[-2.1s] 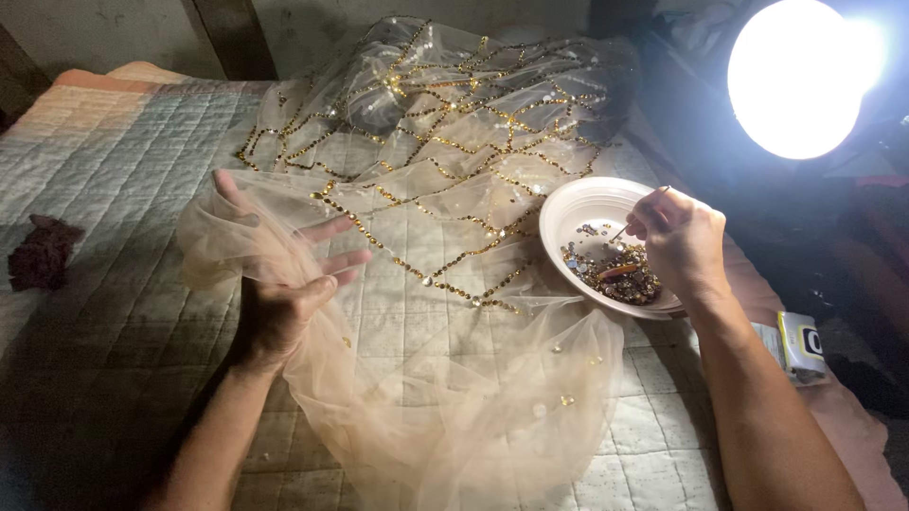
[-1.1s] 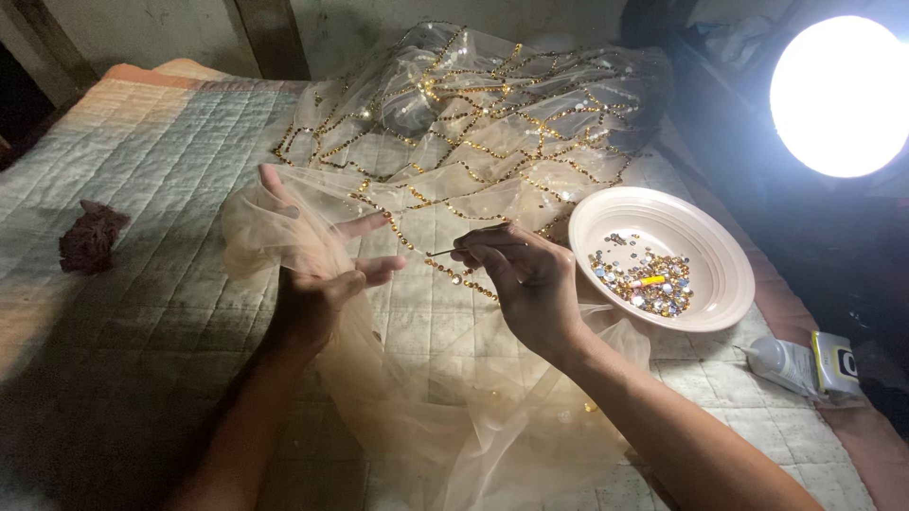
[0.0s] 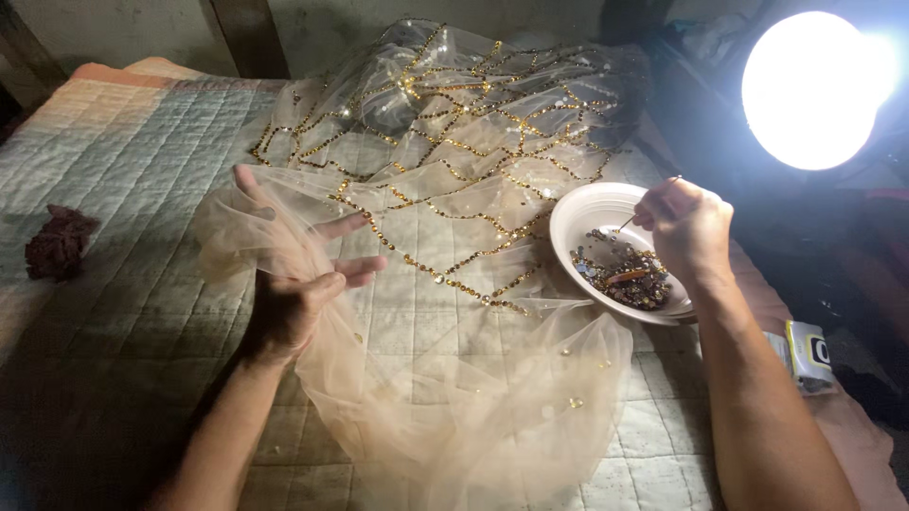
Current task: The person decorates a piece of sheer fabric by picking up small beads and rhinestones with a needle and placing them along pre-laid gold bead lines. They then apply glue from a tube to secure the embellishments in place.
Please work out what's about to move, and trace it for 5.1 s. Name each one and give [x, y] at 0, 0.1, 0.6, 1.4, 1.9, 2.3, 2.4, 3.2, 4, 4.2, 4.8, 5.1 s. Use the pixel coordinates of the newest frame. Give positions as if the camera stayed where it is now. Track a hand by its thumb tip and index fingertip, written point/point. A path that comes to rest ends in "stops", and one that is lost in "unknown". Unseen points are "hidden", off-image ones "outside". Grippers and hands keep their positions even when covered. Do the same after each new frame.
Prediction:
sheer beige fabric with gold beads: [440, 237] [442, 237] [441, 238] [433, 226] [439, 241] [441, 239] [440, 239] [429, 218] [417, 223] [418, 217] stops
thin needle-like picker stick: [629, 221] [627, 222] [627, 199] [408, 255] [621, 203] [620, 230] [617, 230] [407, 246] hidden hidden [397, 231] [393, 232]
left hand: [338, 273]/[241, 177] [340, 274]/[242, 177] [341, 277]/[247, 181] [350, 271]/[285, 186] [339, 277]/[273, 178] [342, 278]/[249, 178] [341, 279]/[248, 179] [351, 269]/[312, 192] [349, 263]/[305, 189] [331, 252]/[289, 185] [330, 273]/[308, 186] [325, 276]/[286, 181]
right hand: [649, 193]/[643, 199] [646, 193]/[641, 200] [643, 179]/[639, 181] [442, 247]/[428, 243] [646, 178]/[636, 177] [642, 201]/[635, 207] [640, 204]/[633, 209] [445, 240]/[430, 235] [445, 241]/[429, 237] [429, 247]/[407, 238] [407, 254]/[404, 247] [405, 256]/[400, 250]

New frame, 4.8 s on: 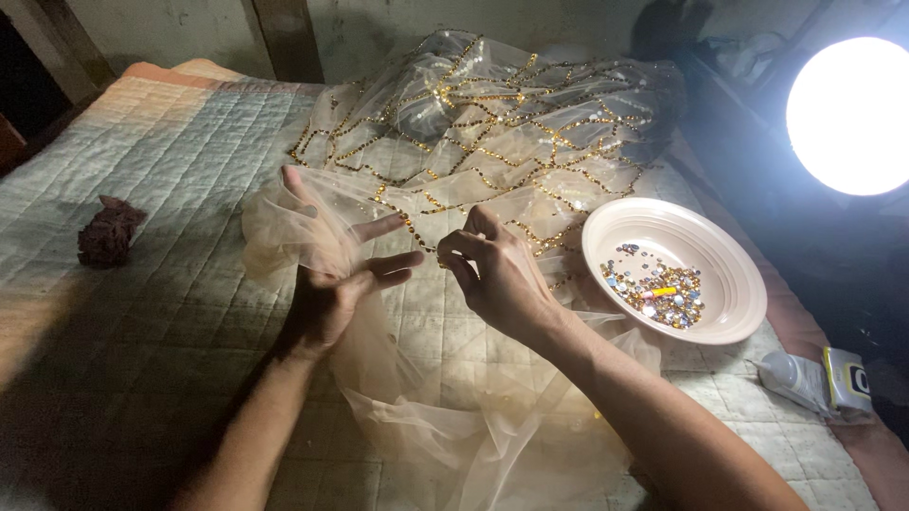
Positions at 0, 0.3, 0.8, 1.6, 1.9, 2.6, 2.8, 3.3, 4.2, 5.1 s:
sheer beige fabric with gold beads: [454, 220] [451, 219] [452, 218] [452, 218] [453, 218] [453, 220] [453, 219] [464, 243] [480, 269] [449, 282]
thin needle-like picker stick: [443, 236] [440, 236] [440, 237] [436, 233] [435, 234] [438, 234] [437, 236] [514, 253] [640, 280] [640, 280]
left hand: [369, 273]/[354, 188] [364, 276]/[333, 182] [381, 266]/[297, 172] [377, 266]/[341, 179] [372, 268]/[303, 176] [375, 267]/[296, 172] [375, 269]/[294, 173] [375, 274]/[373, 199] [370, 261]/[323, 177] [190, 217]/[184, 235]
right hand: [445, 259]/[442, 252] [443, 261]/[439, 254] [441, 253]/[441, 251] [441, 254]/[433, 243] [442, 254]/[432, 245] [442, 255]/[438, 249] [441, 256]/[439, 253] [583, 196]/[578, 195] [561, 448]/[504, 414] outside

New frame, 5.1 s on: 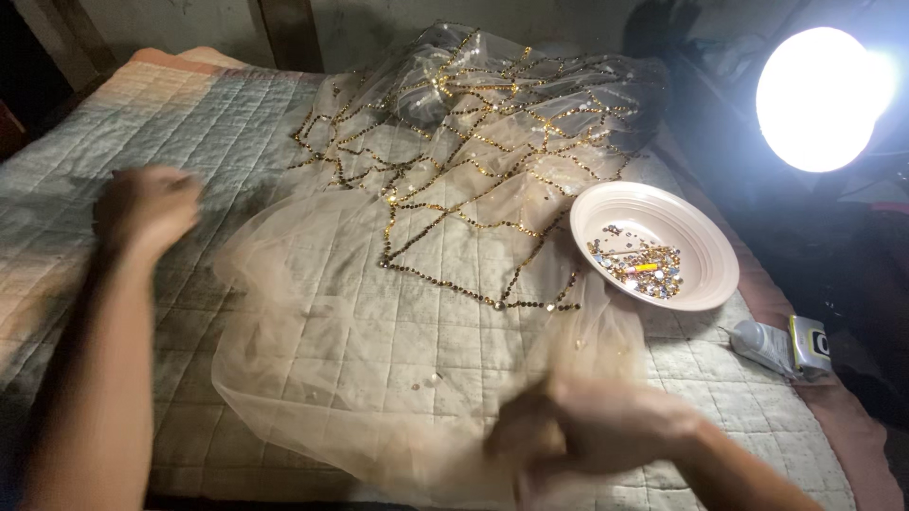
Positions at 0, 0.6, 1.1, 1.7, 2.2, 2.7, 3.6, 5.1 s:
sheer beige fabric with gold beads: [447, 238] [449, 218] [444, 193] [438, 204] [433, 211] [431, 227] [434, 228] [422, 216]
grey glue tube: [783, 346] [783, 346] [783, 346] [783, 346] [783, 346] [783, 346] [783, 346] [825, 308]
crumpled maroon rag: [125, 204] [125, 204] [125, 204] [125, 204] [125, 204] [125, 204] [75, 170] [366, 152]
left hand: [202, 188]/[196, 206] [274, 140]/[273, 147] [205, 64]/[199, 68] [225, 166]/[215, 148] [178, 158]/[164, 139] [191, 185]/[162, 148] [151, 182]/[120, 159] [365, 176]/[374, 151]
right hand: [520, 491]/[484, 462] [432, 399]/[411, 371] [417, 435]/[369, 394] [415, 450]/[371, 426] [406, 462]/[360, 427] outside/[287, 454] [438, 319]/[422, 262] [781, 323]/[779, 294]

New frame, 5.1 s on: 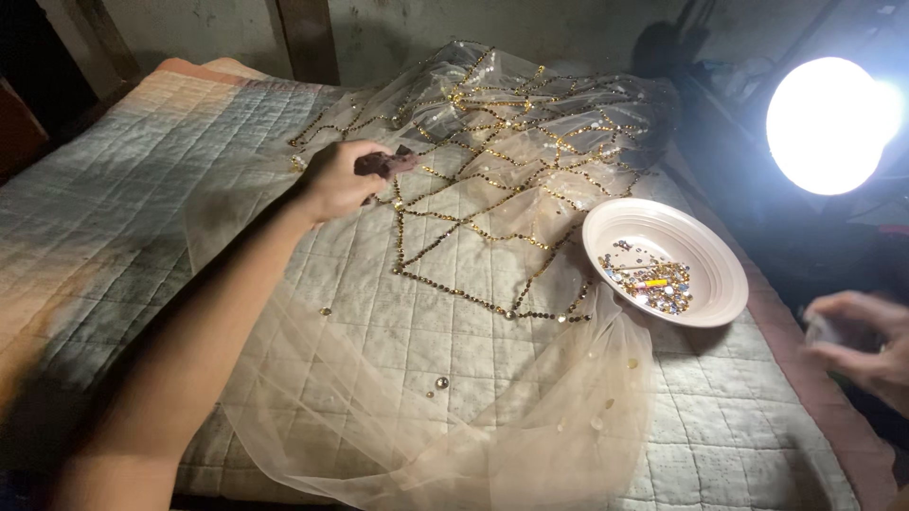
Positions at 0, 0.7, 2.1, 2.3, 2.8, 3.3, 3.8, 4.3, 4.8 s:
grey glue tube: [838, 332] [479, 189] [453, 208] [440, 218] [467, 208] [473, 201] [482, 182] [475, 185] [471, 178]
crumpled maroon rag: [385, 165] [409, 171] [413, 186] [401, 198] [166, 111] [143, 142] [211, 124] [151, 175] [174, 172]
left hand: [383, 188]/[392, 163] [407, 173]/[413, 177] [403, 173]/[399, 181] [396, 184]/[389, 189] [153, 128]/[163, 128] [171, 175]/[137, 142] [253, 176]/[211, 106] [124, 190]/[108, 168] [311, 135]/[308, 138]
right hand: [792, 346]/[791, 316] [458, 203]/[470, 177] [465, 240]/[458, 217] [458, 249]/[453, 230] [491, 220]/[484, 204] [492, 217]/[487, 201] [495, 204]/[491, 181] [490, 206]/[485, 185] [483, 203]/[479, 179]

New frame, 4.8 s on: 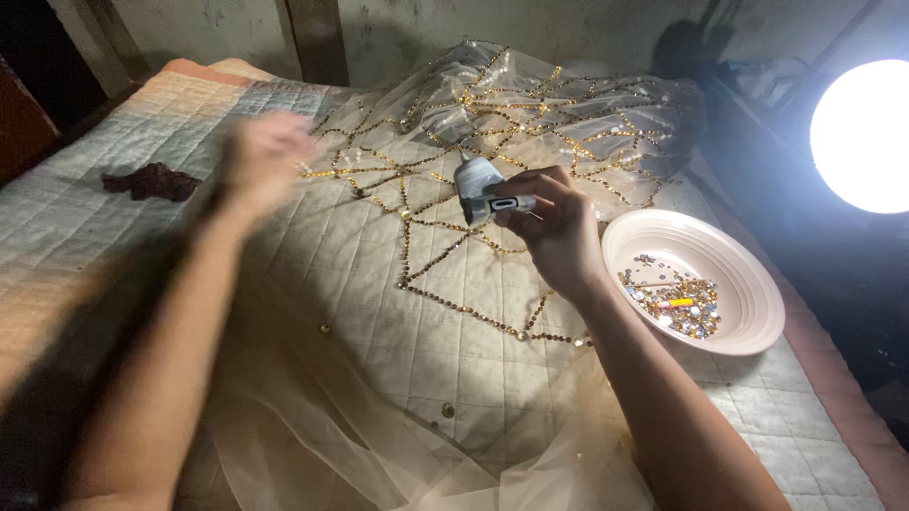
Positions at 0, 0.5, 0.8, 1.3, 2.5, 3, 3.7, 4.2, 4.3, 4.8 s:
grey glue tube: [483, 190] [446, 209] [437, 213] [458, 200] [481, 204] [489, 239] [499, 242] [470, 207] [461, 216] [466, 207]
left hand: [317, 140]/[314, 142] [436, 196]/[448, 207] [435, 194]/[434, 212] [444, 196]/[423, 173] [473, 234]/[440, 202] [468, 255]/[469, 248] [483, 259]/[470, 258] [459, 233]/[452, 225] [457, 235]/[461, 222] [462, 231]/[464, 244]
right hand: [496, 215]/[492, 190] [445, 263]/[437, 250] [440, 272]/[442, 239] [468, 239]/[475, 228] [484, 226]/[490, 236] [480, 219]/[489, 208] [481, 226]/[502, 200] [470, 232]/[472, 246] [467, 234]/[471, 246] [476, 227]/[470, 242]

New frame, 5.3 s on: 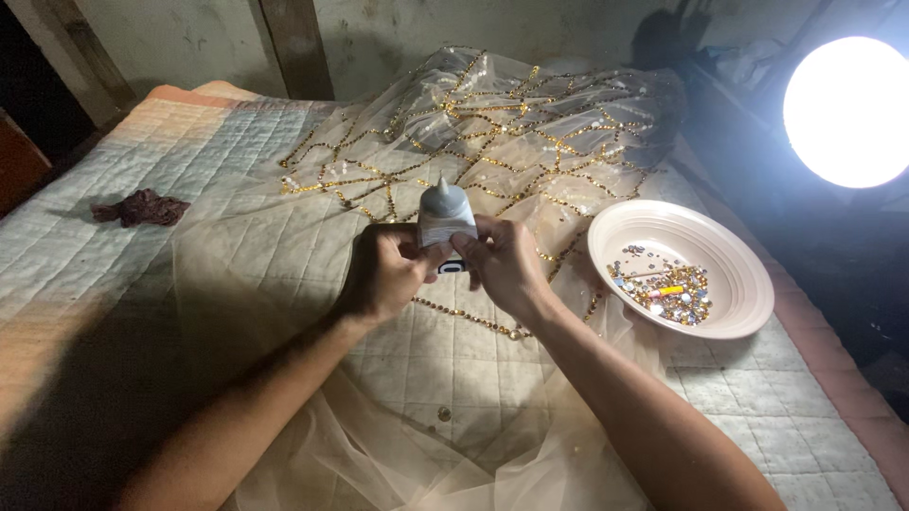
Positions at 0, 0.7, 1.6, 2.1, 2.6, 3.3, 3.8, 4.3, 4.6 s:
sheer beige fabric with gold beads: [446, 288] [446, 288] [446, 288] [427, 244] [431, 240] [427, 224] [421, 230] [398, 248] [387, 245]
grey glue tube: [446, 224] [416, 210] [448, 218] [389, 302] [383, 325] [376, 339] [350, 358] [334, 402] [325, 415]
left hand: [450, 247]/[439, 256] [423, 222]/[430, 229] [234, 166]/[249, 178] [245, 203]/[215, 185] [252, 163]/[235, 166] [192, 81]/[200, 84] [234, 185]/[185, 189] [197, 205]/[200, 206] [245, 243]/[257, 203]
right hand: [458, 235]/[454, 247] [434, 256]/[443, 227] [462, 212]/[434, 231] [401, 291]/[386, 307] [391, 319]/[385, 324] [387, 333]/[382, 343] [366, 350]/[351, 366] [353, 388]/[343, 410] [344, 400]/[320, 415]

